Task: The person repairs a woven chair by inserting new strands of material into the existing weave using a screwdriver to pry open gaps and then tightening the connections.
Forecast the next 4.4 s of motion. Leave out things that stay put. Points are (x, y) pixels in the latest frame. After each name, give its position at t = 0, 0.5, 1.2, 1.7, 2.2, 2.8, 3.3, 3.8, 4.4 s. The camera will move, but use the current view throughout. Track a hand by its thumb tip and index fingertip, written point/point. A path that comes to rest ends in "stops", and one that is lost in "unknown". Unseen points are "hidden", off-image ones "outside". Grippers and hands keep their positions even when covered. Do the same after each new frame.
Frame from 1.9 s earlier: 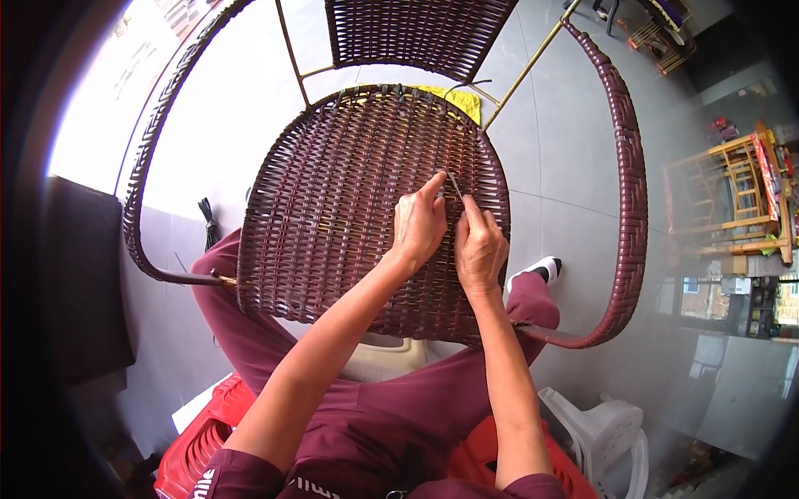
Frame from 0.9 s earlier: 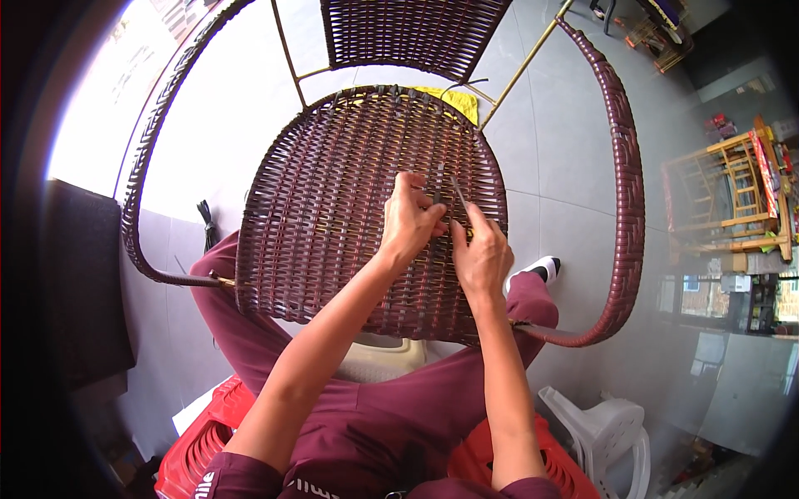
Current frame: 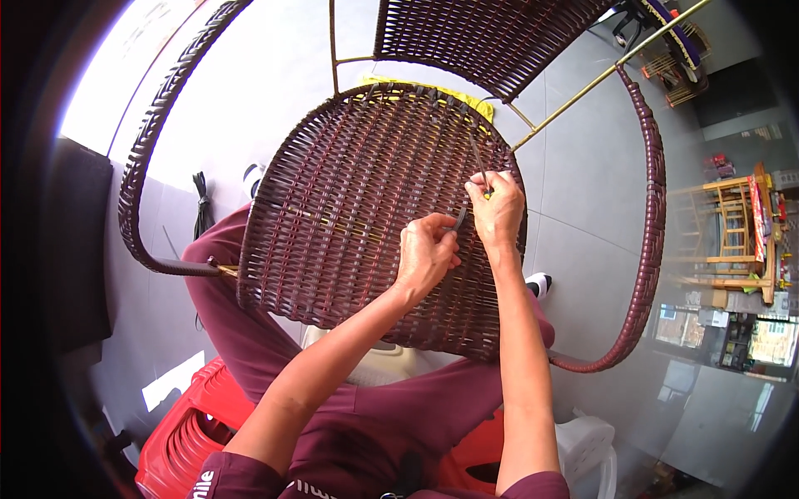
screwdriver with yellow and black handle: (486, 186) (503, 165) (509, 169) (512, 178) (534, 149) (504, 174) (504, 174) (490, 172) (497, 171)
dark flat weaving strand: (462, 216) (459, 217) (494, 148) (497, 216) (526, 130) (486, 190) (507, 130) (491, 116) (478, 115)
left hand: (453, 233)/(455, 226) (457, 235)/(453, 222) (466, 223)/(467, 223) (474, 221)/(476, 229) (479, 223)/(472, 224) (474, 217)/(469, 216) (475, 223)/(469, 219) (464, 210)/(458, 207) (464, 218)/(456, 215)
right hand: (471, 185)/(477, 183) (495, 161)/(497, 166) (484, 168)/(489, 174) (487, 177)/(494, 174) (518, 140)/(518, 145) (484, 166)/(489, 168) (486, 166)/(489, 172) (466, 166)/(472, 169) (475, 167)/(479, 169)

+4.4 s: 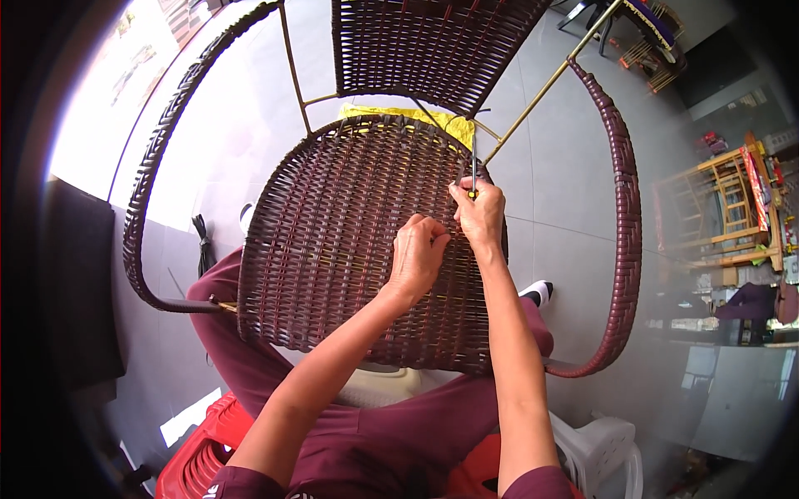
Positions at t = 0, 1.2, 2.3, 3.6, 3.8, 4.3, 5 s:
screwdriver with yellow and black handle: (473, 187) (478, 161) (444, 318) (459, 229) (439, 266) (472, 238) (467, 237)
dark flat weaving strand: (447, 135) (463, 143) (429, 282) (433, 255) (450, 223) (429, 278) (430, 280)
left hand: (445, 237)/(437, 235) (427, 242)/(447, 220) (444, 250)/(453, 257) (419, 196)/(424, 216) (449, 191)/(454, 208) (443, 212)/(449, 224) (443, 213)/(449, 225)
right hand: (451, 186)/(456, 187) (454, 155)/(460, 157) (419, 309)/(414, 310) (439, 232)/(441, 230) (419, 264)/(429, 256) (470, 249)/(475, 230) (467, 246)/(471, 225)

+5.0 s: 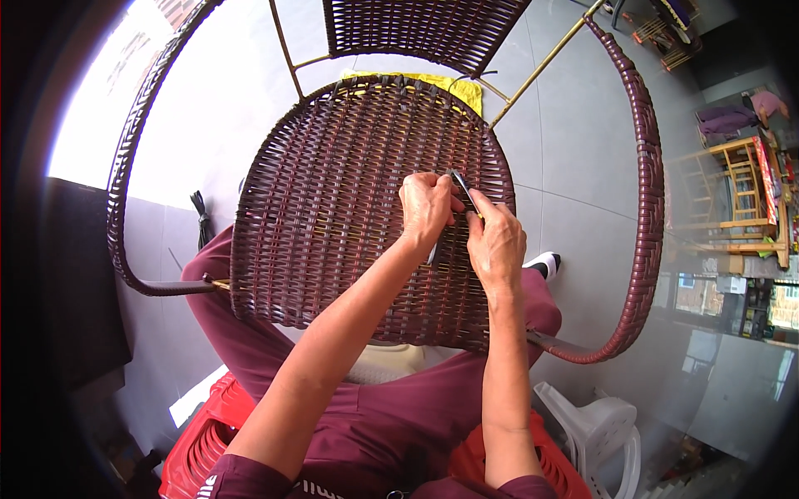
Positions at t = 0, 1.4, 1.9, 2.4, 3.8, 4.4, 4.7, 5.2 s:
screwdriver with yellow and black handle: (473, 205) (462, 191) (460, 191) (463, 197) (467, 188) (466, 189) (480, 189) (471, 182)
dark flat weaving strand: (433, 251) (453, 175) (449, 172) (452, 181) (457, 175) (456, 178) (461, 186) (463, 187)
right hand: (473, 214)/(477, 193) (472, 224)/(475, 196) (471, 225)/(473, 198) (471, 218)/(476, 196) (477, 217)/(478, 189) (473, 212)/(476, 190) (481, 206)/(486, 189) (476, 198)/(480, 183)

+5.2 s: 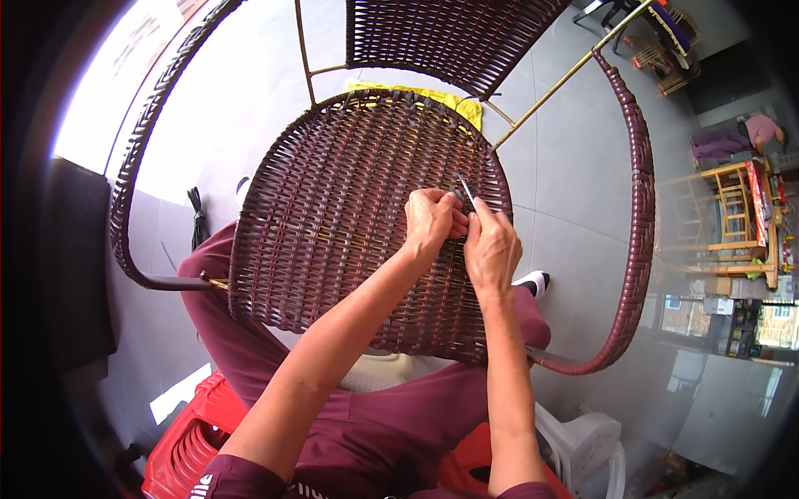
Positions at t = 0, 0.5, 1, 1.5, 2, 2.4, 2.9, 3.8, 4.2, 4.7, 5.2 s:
screwdriver with yellow and black handle: (472, 200) (468, 197) (468, 197) (467, 198) (468, 198) (469, 202) (477, 159) (535, 97) (500, 145) (488, 154) (478, 157)
dark flat weaving strand: (463, 203) (457, 195) (458, 200) (455, 194) (453, 190) (455, 181) (458, 202) (480, 140) (469, 134) (467, 135) (468, 143)
left hand: (452, 192)/(458, 205) (453, 195)/(450, 188) (447, 198)/(452, 175) (444, 199)/(443, 175) (450, 196)/(440, 176) (454, 188)/(440, 173) (449, 217)/(456, 219) (458, 194)/(448, 204) (463, 208)/(450, 204) (457, 214)/(450, 204) (451, 210)/(445, 203)
right hand: (476, 215)/(479, 201) (472, 222)/(476, 201) (473, 222)/(477, 202) (473, 222)/(476, 202) (469, 221)/(476, 201) (471, 220)/(479, 200) (466, 163)/(474, 162) (512, 91)/(516, 94) (474, 145)/(480, 142) (464, 156)/(468, 154) (461, 156)/(468, 158)

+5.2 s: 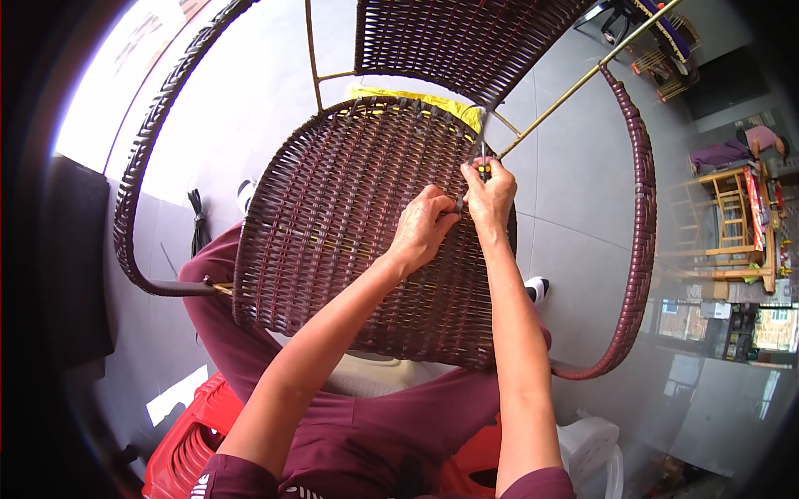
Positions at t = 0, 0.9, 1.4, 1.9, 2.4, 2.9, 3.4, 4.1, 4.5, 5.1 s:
screwdriver with yellow and black handle: (483, 166) (514, 117) (527, 124) (529, 123) (532, 127) (507, 242) (478, 251) (462, 229) (472, 249) (485, 214)
dark flat weaving strand: (473, 152) (484, 138) (510, 114) (505, 121) (521, 110) (474, 240) (460, 203) (450, 200) (444, 242) (442, 247)
left hand: (456, 219)/(450, 212) (458, 177)/(455, 166) (474, 165)/(467, 162) (470, 172)/(466, 163) (473, 169)/(466, 168) (448, 261)/(448, 250) (467, 218)/(468, 231) (456, 175)/(457, 197) (459, 181)/(460, 197) (457, 182)/(458, 198)
right hand: (466, 165)/(473, 168) (493, 112)/(496, 115) (505, 118)/(508, 122) (507, 116)/(510, 119) (510, 116)/(512, 123) (483, 226)/(481, 229) (460, 237)/(458, 243) (435, 223)/(452, 219) (455, 243)/(463, 239) (483, 223)/(486, 206)

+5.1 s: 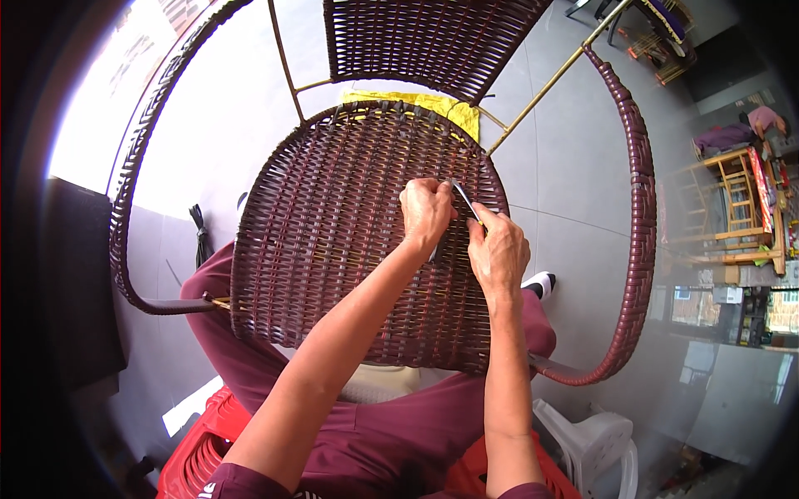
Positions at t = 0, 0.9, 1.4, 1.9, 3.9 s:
screwdriver with yellow and black handle: (476, 213) (463, 202) stops
dark flat weaving strand: (434, 249) (434, 248) (434, 248) (450, 191) (441, 237)

